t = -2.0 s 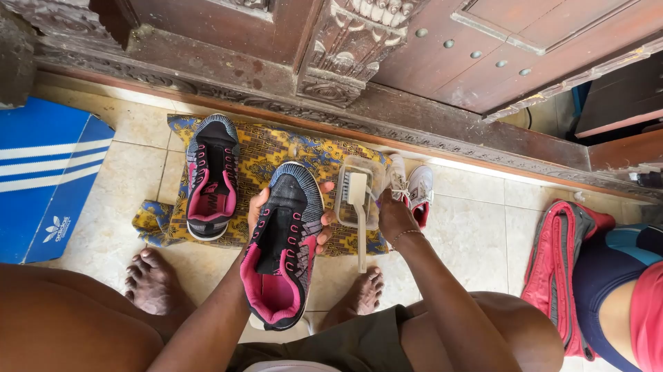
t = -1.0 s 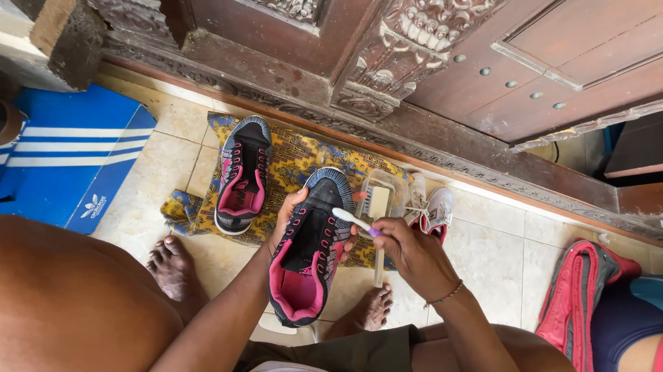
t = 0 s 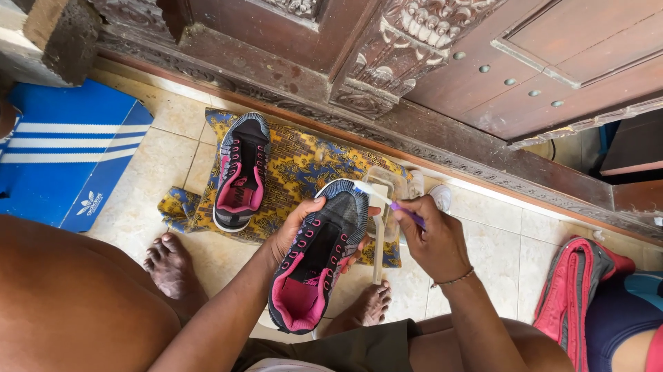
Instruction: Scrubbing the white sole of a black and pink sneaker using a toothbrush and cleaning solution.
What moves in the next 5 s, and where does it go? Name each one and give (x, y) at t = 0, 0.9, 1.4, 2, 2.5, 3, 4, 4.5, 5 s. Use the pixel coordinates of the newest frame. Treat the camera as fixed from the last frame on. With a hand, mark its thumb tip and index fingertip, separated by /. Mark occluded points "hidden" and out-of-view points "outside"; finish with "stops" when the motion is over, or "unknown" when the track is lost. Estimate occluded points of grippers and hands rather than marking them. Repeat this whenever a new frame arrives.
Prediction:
black and pink sneaker: (318, 254) (323, 253) (323, 251) (319, 248) (313, 245) (309, 239) (302, 239) (301, 239) (292, 227)
purple and white toothbrush: (391, 205) (361, 239) (347, 262) (347, 255) (334, 266) (379, 222) (352, 234) (330, 264) (423, 197)
left hand: (317, 200)/(372, 216) (338, 196)/(348, 193) (340, 196)/(362, 206) (340, 194)/(350, 193) (330, 191)/(339, 188) (306, 171)/(367, 187) (301, 174)/(370, 189) (299, 176)/(363, 187) (278, 172)/(341, 171)
right hand: (397, 213)/(400, 204) (370, 245)/(372, 238) (358, 268)/(354, 260) (355, 258)/(355, 256) (345, 271)/(347, 268) (384, 231)/(388, 222) (353, 240)/(361, 237) (336, 270)/(336, 260) (430, 209)/(430, 202)

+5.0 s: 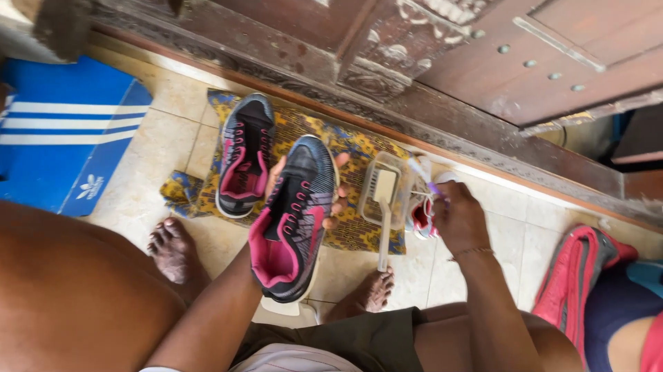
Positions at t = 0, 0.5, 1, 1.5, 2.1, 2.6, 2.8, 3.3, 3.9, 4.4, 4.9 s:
black and pink sneaker: (296, 217) (298, 214) (298, 213) (304, 211) (302, 210) (309, 221) (317, 222) (325, 228) (324, 229) (322, 230) (310, 224)
purple and white toothbrush: (431, 186) (435, 188) (439, 191) (346, 271) (331, 287) (356, 249) (356, 264) (362, 245) (375, 220) (365, 237) (360, 235)
left hand: (282, 159)/(348, 158) (283, 153)/(344, 151) (285, 145)/(345, 138) (300, 127)/(359, 121) (303, 132)/(359, 128) (310, 152)/(363, 158) (318, 157)/(373, 163) (323, 163)/(385, 170) (326, 164)/(386, 174) (319, 162)/(383, 178) (316, 161)/(373, 168)
right hand: (437, 198)/(438, 191) (416, 215)/(412, 197) (448, 209)/(449, 194) (358, 280)/(354, 271) (345, 290)/(345, 288) (370, 257)/(367, 246) (368, 270)/(366, 262) (375, 255)/(374, 244) (390, 230)/(387, 226) (380, 245)/(377, 241) (380, 243)/(378, 248)

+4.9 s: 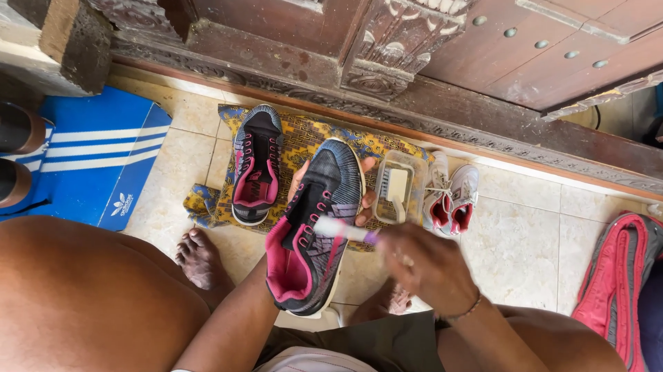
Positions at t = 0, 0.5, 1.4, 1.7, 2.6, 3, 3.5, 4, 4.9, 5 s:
black and pink sneaker: (316, 227) (307, 225) (306, 219) (320, 211) (362, 180) (362, 182) (358, 187) (361, 194) (355, 194) (351, 192)
purple and white toothbrush: (366, 236) (361, 244) (369, 251) (371, 227) (409, 197) (407, 198) (421, 182) (385, 228) (379, 249) (398, 218)
left hand: (318, 165)/(376, 168) (304, 160)/(357, 157) (298, 166)/(344, 171) (302, 161)/(345, 170) (350, 198)/(345, 151) (371, 189)/(361, 156) (350, 183)/(339, 154) (359, 175)/(339, 161) (355, 175)/(335, 158) (347, 173)/(335, 157)
right hand: (387, 243)/(384, 248) (381, 253)/(375, 246) (352, 269)/(363, 242) (350, 250)/(358, 235) (374, 220)/(381, 210) (374, 218)/(379, 210) (431, 189)/(429, 182) (394, 230)/(401, 227) (387, 255)/(397, 245) (409, 223)/(415, 221)

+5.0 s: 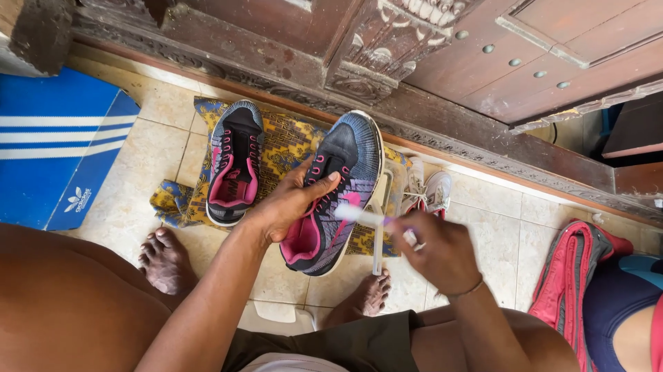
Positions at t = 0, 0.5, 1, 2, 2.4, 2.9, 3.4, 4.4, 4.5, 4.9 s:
black and pink sneaker: (336, 193) (338, 191) (339, 192) (349, 214) (359, 223) (332, 246) (318, 244) (307, 238) (307, 237) (299, 235)
purple and white toothbrush: (382, 221) (374, 236) (394, 220) (431, 191) (428, 183) (386, 187) (392, 206) (369, 227) (363, 244) (341, 279)
left hand: (333, 174)/(319, 158) (337, 175)/(316, 160) (341, 175)/(317, 155) (350, 202)/(352, 174) (367, 213)/(366, 186) (369, 189)/(375, 191) (338, 171)/(346, 172) (319, 162)/(327, 155) (317, 160)/(325, 153) (313, 161)/(320, 151)
right hand: (393, 226)/(399, 225) (384, 236)/(390, 237) (404, 223)/(408, 217) (438, 197)/(442, 196) (409, 189)/(415, 179) (385, 199)/(384, 178) (400, 211)/(391, 205) (376, 232)/(374, 228) (370, 246)/(368, 246) (357, 272)/(351, 279)

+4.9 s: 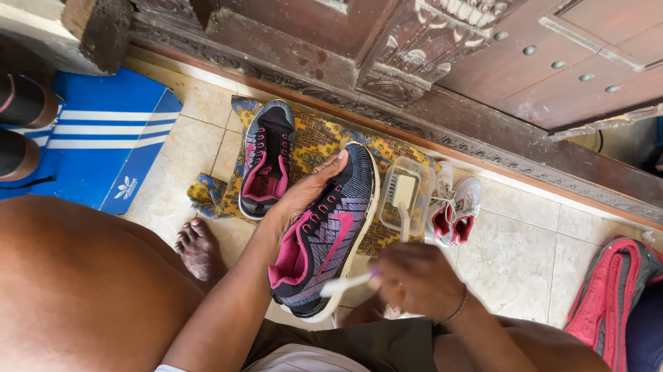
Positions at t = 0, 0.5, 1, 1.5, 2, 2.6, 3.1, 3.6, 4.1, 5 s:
black and pink sneaker: (327, 231) (334, 230) (336, 234) (337, 235) (333, 241) (326, 249) (330, 263) (342, 268) (323, 244) (323, 231)
purple and white toothbrush: (368, 277) (356, 284) (379, 249) (371, 249) (388, 239) (407, 237) (427, 243) (446, 222) (409, 235) (348, 301)
left hand: (344, 159)/(351, 150) (351, 158)/(362, 151) (357, 161)/(362, 165) (356, 162)/(363, 165) (352, 167)/(359, 170) (350, 175)/(363, 167) (366, 187)/(384, 179) (394, 198)/(419, 190) (348, 171)/(361, 172) (344, 159)/(353, 155)
right hand: (383, 271)/(378, 278) (356, 288)/(366, 284) (387, 250)/(389, 250) (377, 257)/(383, 255) (394, 243)/(398, 239) (404, 237)/(408, 239) (432, 248)/(428, 241) (452, 224)/(435, 208) (407, 240)/(405, 229) (348, 296)/(361, 281)

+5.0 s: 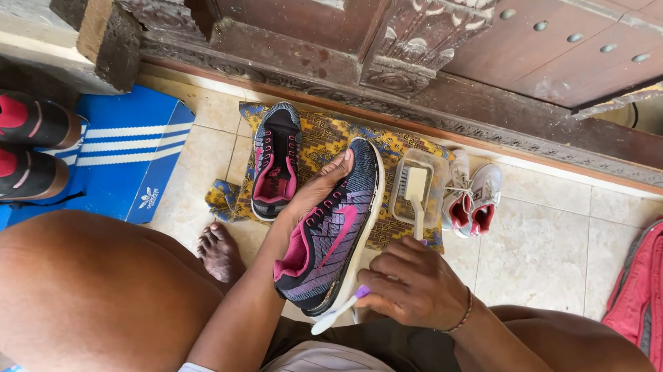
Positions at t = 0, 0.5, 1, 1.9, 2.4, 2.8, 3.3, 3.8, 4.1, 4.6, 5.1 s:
black and pink sneaker: (331, 229) (330, 229) (326, 231) (352, 264) (388, 242) (385, 258) (402, 220) (396, 201) (395, 200) (392, 200) (389, 197)
purple and white toothbrush: (355, 298) (371, 272) (401, 246) (441, 215) (472, 212) (465, 210) (522, 178) (458, 185) (474, 167) (413, 208) (424, 193)
left hand: (346, 157)/(357, 152) (342, 155)/(356, 152) (338, 153)/(347, 156) (405, 194)/(426, 188) (433, 219)/(407, 132) (434, 232)/(398, 129) (375, 219)/(405, 207) (380, 188)/(398, 181) (387, 172)/(400, 173) (378, 180)/(386, 176) (380, 176)/(393, 180)
right hand: (355, 292)/(367, 277) (367, 280)/(377, 263) (396, 255)/(398, 232) (445, 216)/(439, 206) (436, 211)/(440, 188) (457, 201)/(447, 184) (493, 171)/(477, 158) (461, 186)/(460, 168) (471, 177)/(474, 170) (434, 203)/(427, 201) (432, 197)/(428, 197)

